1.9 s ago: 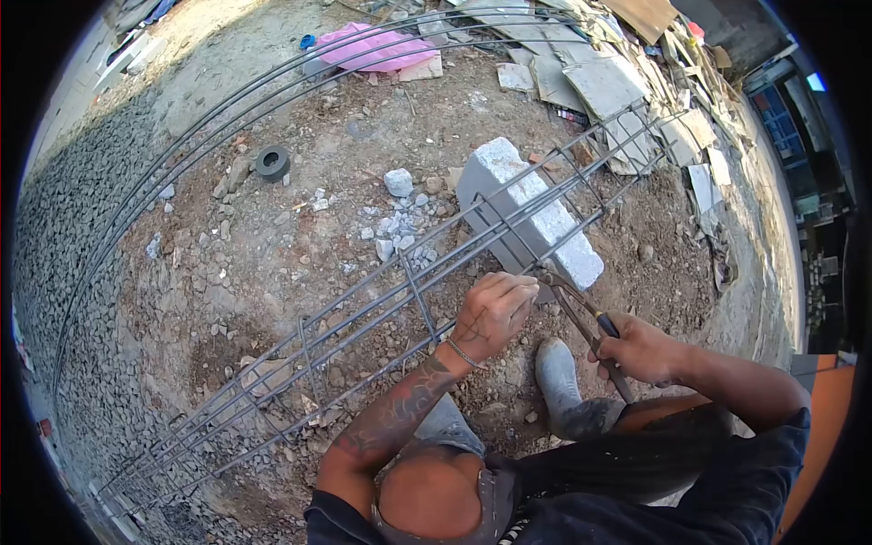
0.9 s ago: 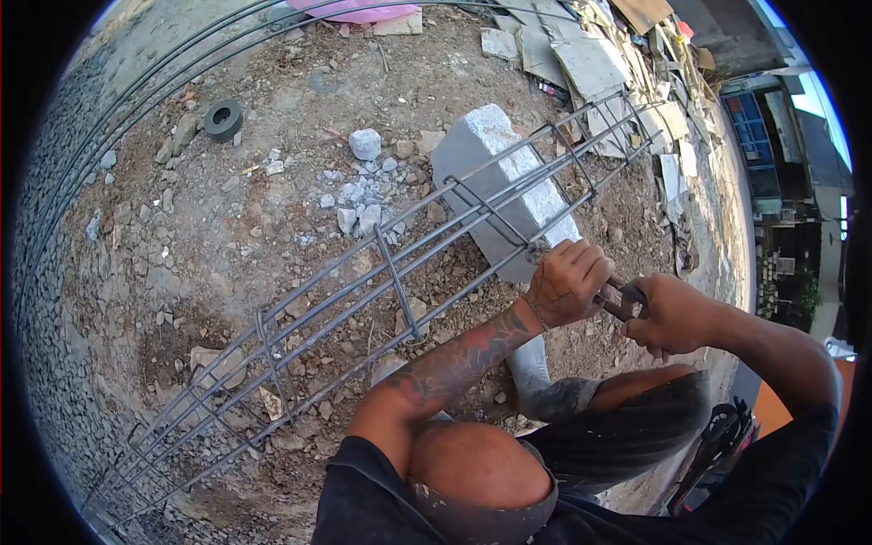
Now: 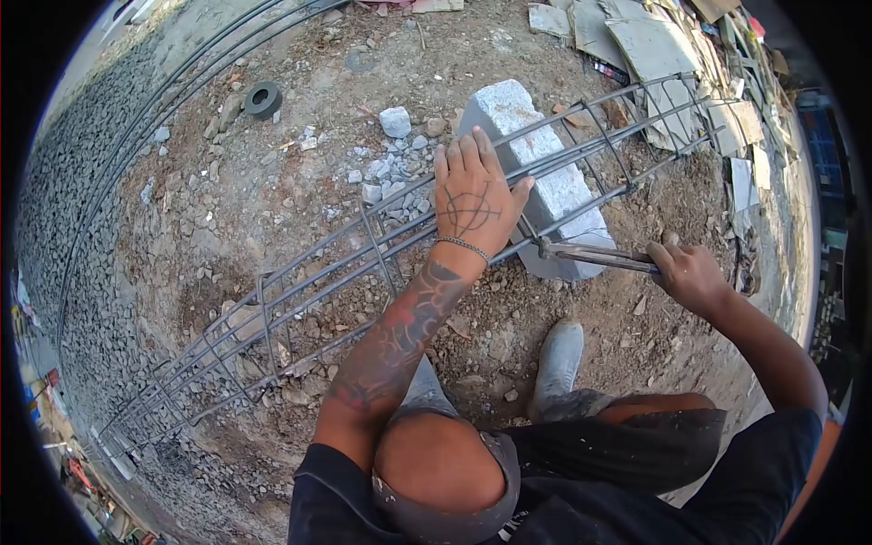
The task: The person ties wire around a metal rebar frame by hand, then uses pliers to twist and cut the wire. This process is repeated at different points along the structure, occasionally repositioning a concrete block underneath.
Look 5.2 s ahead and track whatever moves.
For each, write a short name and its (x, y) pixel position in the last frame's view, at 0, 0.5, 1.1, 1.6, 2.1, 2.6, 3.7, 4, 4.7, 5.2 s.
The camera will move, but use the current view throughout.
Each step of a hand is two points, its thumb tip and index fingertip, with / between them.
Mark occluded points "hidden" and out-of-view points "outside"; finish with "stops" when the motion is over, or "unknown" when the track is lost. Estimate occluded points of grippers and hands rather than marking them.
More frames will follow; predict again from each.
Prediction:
long-handled metal pliers: (604, 256) (618, 259) (613, 331) (621, 326) (629, 315) (619, 322) (629, 356) (580, 351) (552, 321) (532, 300)
short piece of thin tie wire: hidden hidden hidden hidden hidden hidden hidden hidden (677, 189) (732, 198)
left hand: (528, 179)/(476, 129) (630, 305)/(632, 230) (612, 311)/(605, 304) (602, 317)/(598, 303) (622, 296)/(614, 293) (611, 311)/(605, 308) (617, 366)/(612, 341) (572, 302)/(564, 301) (654, 155)/(647, 159) (470, 125)/(450, 104)
right hand: (654, 270)/(657, 255) (656, 275)/(658, 266) (625, 369)/(630, 365) (631, 359)/(643, 359) (650, 351)/(662, 338) (618, 364)/(627, 370) (663, 365)/(676, 348) (628, 373)/(639, 363) (711, 263)/(691, 216) (746, 199)/(731, 194)

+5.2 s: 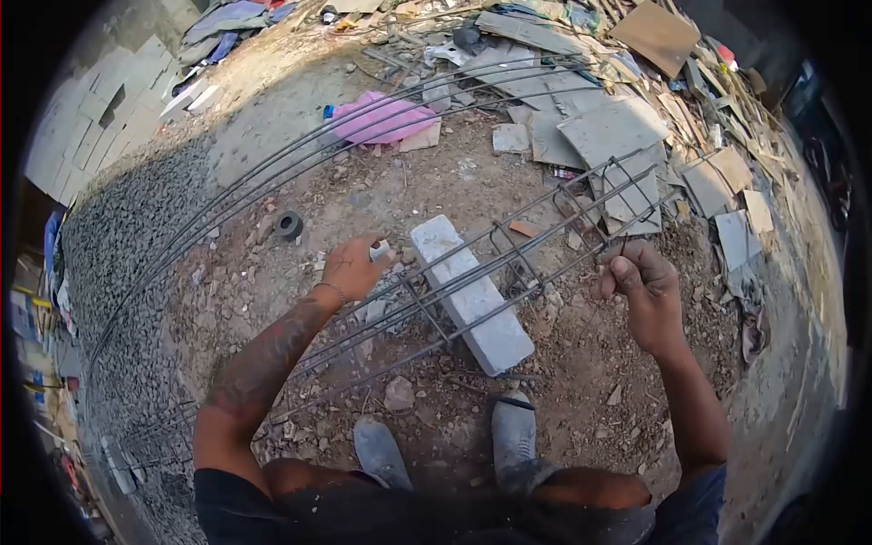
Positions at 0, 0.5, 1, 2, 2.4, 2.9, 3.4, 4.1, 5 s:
short piece of thin tie wire: (599, 266) (525, 252) (464, 286) (435, 263) (423, 249) (407, 250) (419, 244) (418, 229) hidden
left hand: (396, 257)/(388, 242) (408, 275)/(408, 281) (413, 270)/(417, 267) (429, 257)/(430, 260) (413, 237)/(418, 240) (391, 228)/(404, 228) (402, 213)/(400, 218) (409, 206)/(424, 208) (380, 175)/(389, 185)
right hand: (614, 261)/(601, 262) (524, 259)/(520, 261) (480, 298)/(471, 285) (438, 265)/(432, 272) (428, 249)/(427, 262) (416, 262)/(409, 284) (433, 270)/(432, 265) (423, 245)/(421, 245) (447, 230)/(445, 243)

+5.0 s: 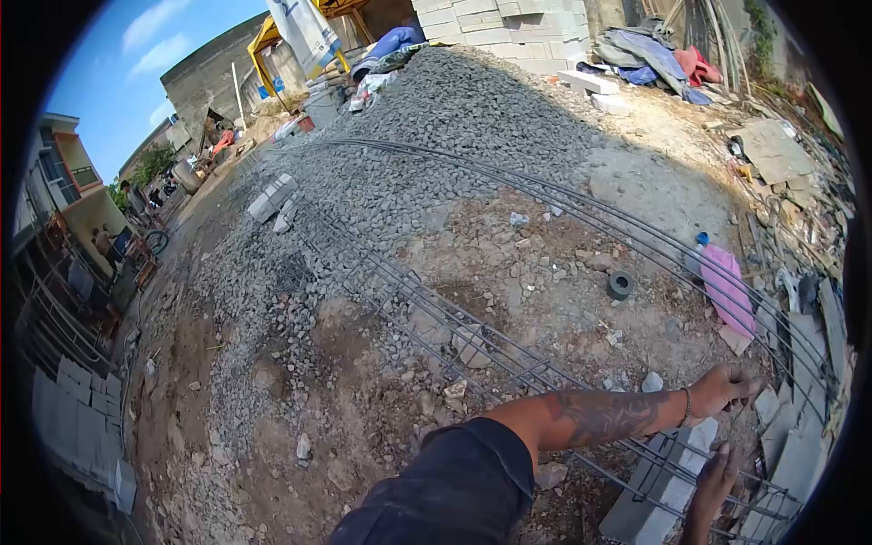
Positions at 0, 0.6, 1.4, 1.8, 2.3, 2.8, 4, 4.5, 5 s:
left hand: (754, 384)/(747, 391) (735, 387)/(727, 402) (681, 425)/(670, 426) (684, 424)/(677, 425) (674, 437)/(672, 431) (660, 444)/(661, 430) (667, 435)/(664, 433) (670, 430)/(666, 427) (672, 430)/(670, 426)
right hand: (727, 445)/(716, 447) (725, 457)/(717, 456) (678, 460)/(677, 462) (668, 451)/(672, 458) (669, 451)/(670, 457) (666, 449)/(669, 456) (671, 459)/(668, 466) (672, 452)/(671, 458) (679, 435)/(679, 457)

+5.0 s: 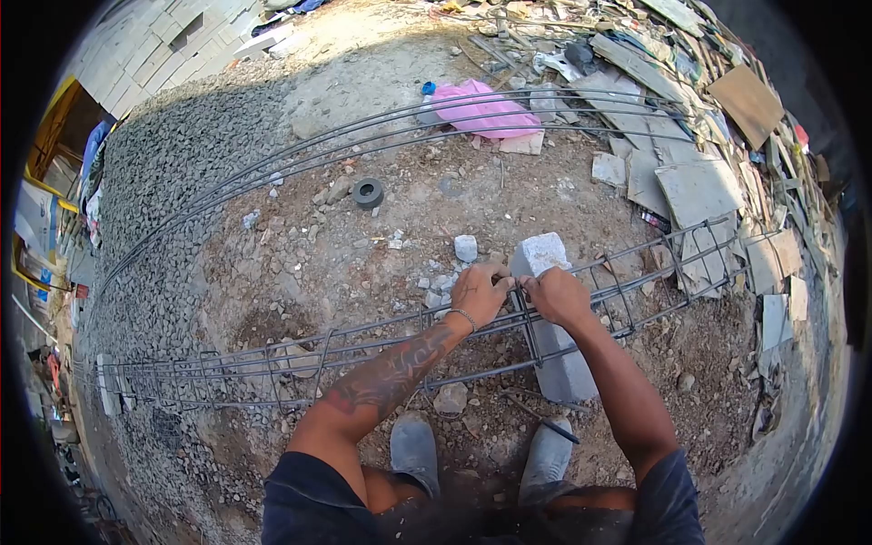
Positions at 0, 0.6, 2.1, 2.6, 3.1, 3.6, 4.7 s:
left hand: (510, 281)/(506, 278) (511, 279)/(507, 278) (514, 282)/(508, 277) (516, 289)/(510, 279) (515, 291)/(513, 283) (509, 277)/(506, 278) (515, 299)/(520, 284)
right hand: (522, 280)/(545, 293) (511, 297)/(536, 300) (540, 296)/(539, 291) (531, 293)/(526, 283) (516, 269)/(523, 270) (516, 260)/(522, 258) (528, 426)/(531, 400)

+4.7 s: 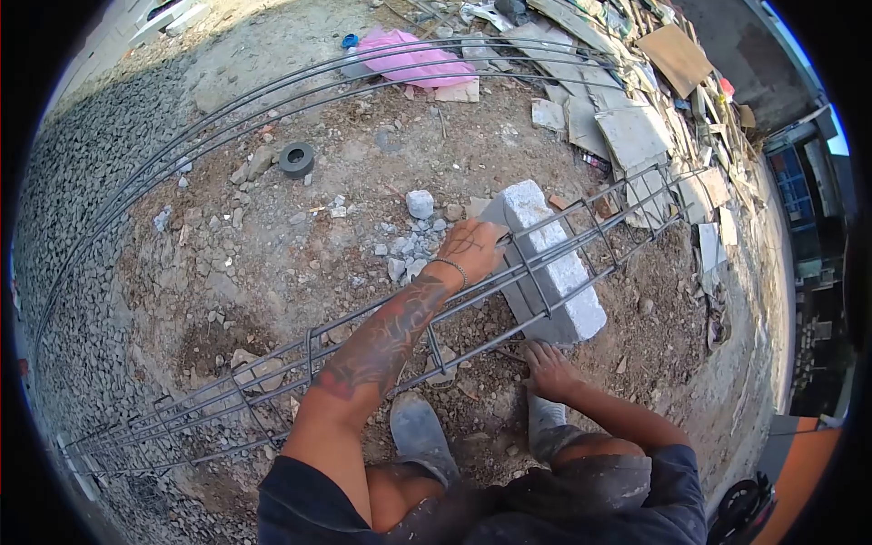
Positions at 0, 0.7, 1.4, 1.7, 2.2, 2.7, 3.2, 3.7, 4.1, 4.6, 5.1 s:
long-handled metal pliers: (529, 361) (530, 368) (673, 407) (654, 333) (590, 157) (567, 178) (551, 174) (552, 179) (540, 172) (551, 153) (550, 150)
left hand: (500, 251)/(500, 235) (502, 250)/(500, 233) (656, 349)/(652, 342) (611, 313)/(605, 301) (574, 202)/(548, 174) (501, 201)/(488, 213) (502, 196)/(496, 217) (506, 199)/(499, 216) (506, 201)/(498, 219) (564, 190)/(557, 194) (533, 169)/(526, 175)
right hand: (525, 375)/(523, 349) (522, 365)/(519, 351) (651, 394)/(637, 386) (715, 290)/(648, 308) (621, 113)/(604, 123) (591, 137)/(565, 132) (573, 142)/(545, 138) (568, 142)/(558, 140) (559, 96)/(552, 90) (585, 94)/(563, 126) (540, 91)/(539, 118)

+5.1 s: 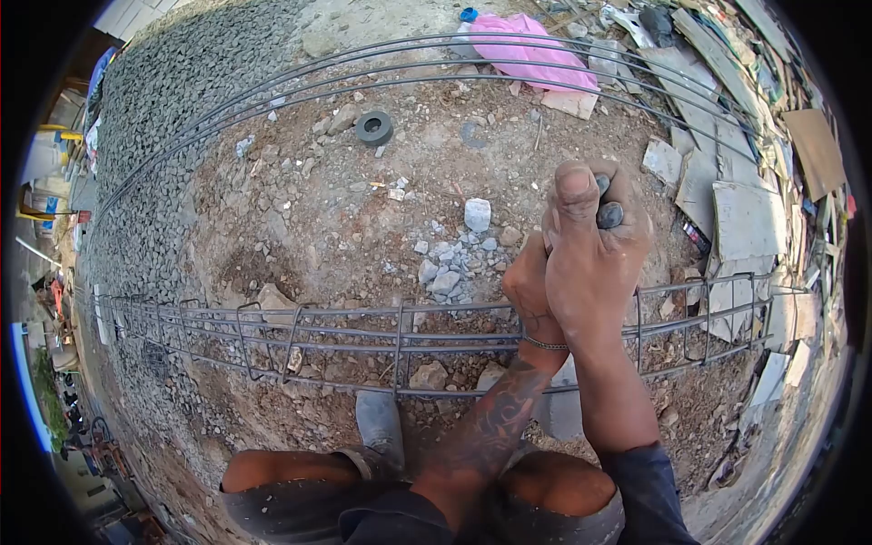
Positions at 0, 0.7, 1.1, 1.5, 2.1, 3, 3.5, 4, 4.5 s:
long-handled metal pliers: (579, 238) (554, 211) (544, 222) (537, 225) (523, 239) (545, 213) (558, 210) (556, 214) (567, 209)
left hand: (574, 241)/(564, 245) (577, 267)/(538, 226) (539, 347)/(494, 299) (541, 348)/(496, 297) (533, 358)/(504, 301) (569, 231)/(539, 219) (580, 229)/(549, 220) (580, 230)/(550, 223) (583, 229)/(560, 234)
right hand: (562, 158)/(565, 193) (527, 113)/(546, 145) (531, 107)/(541, 133) (517, 110)/(528, 136) (482, 149)/(493, 166) (545, 122)/(537, 135) (561, 130)/(550, 130) (561, 132)/(554, 129) (579, 115)/(567, 132)

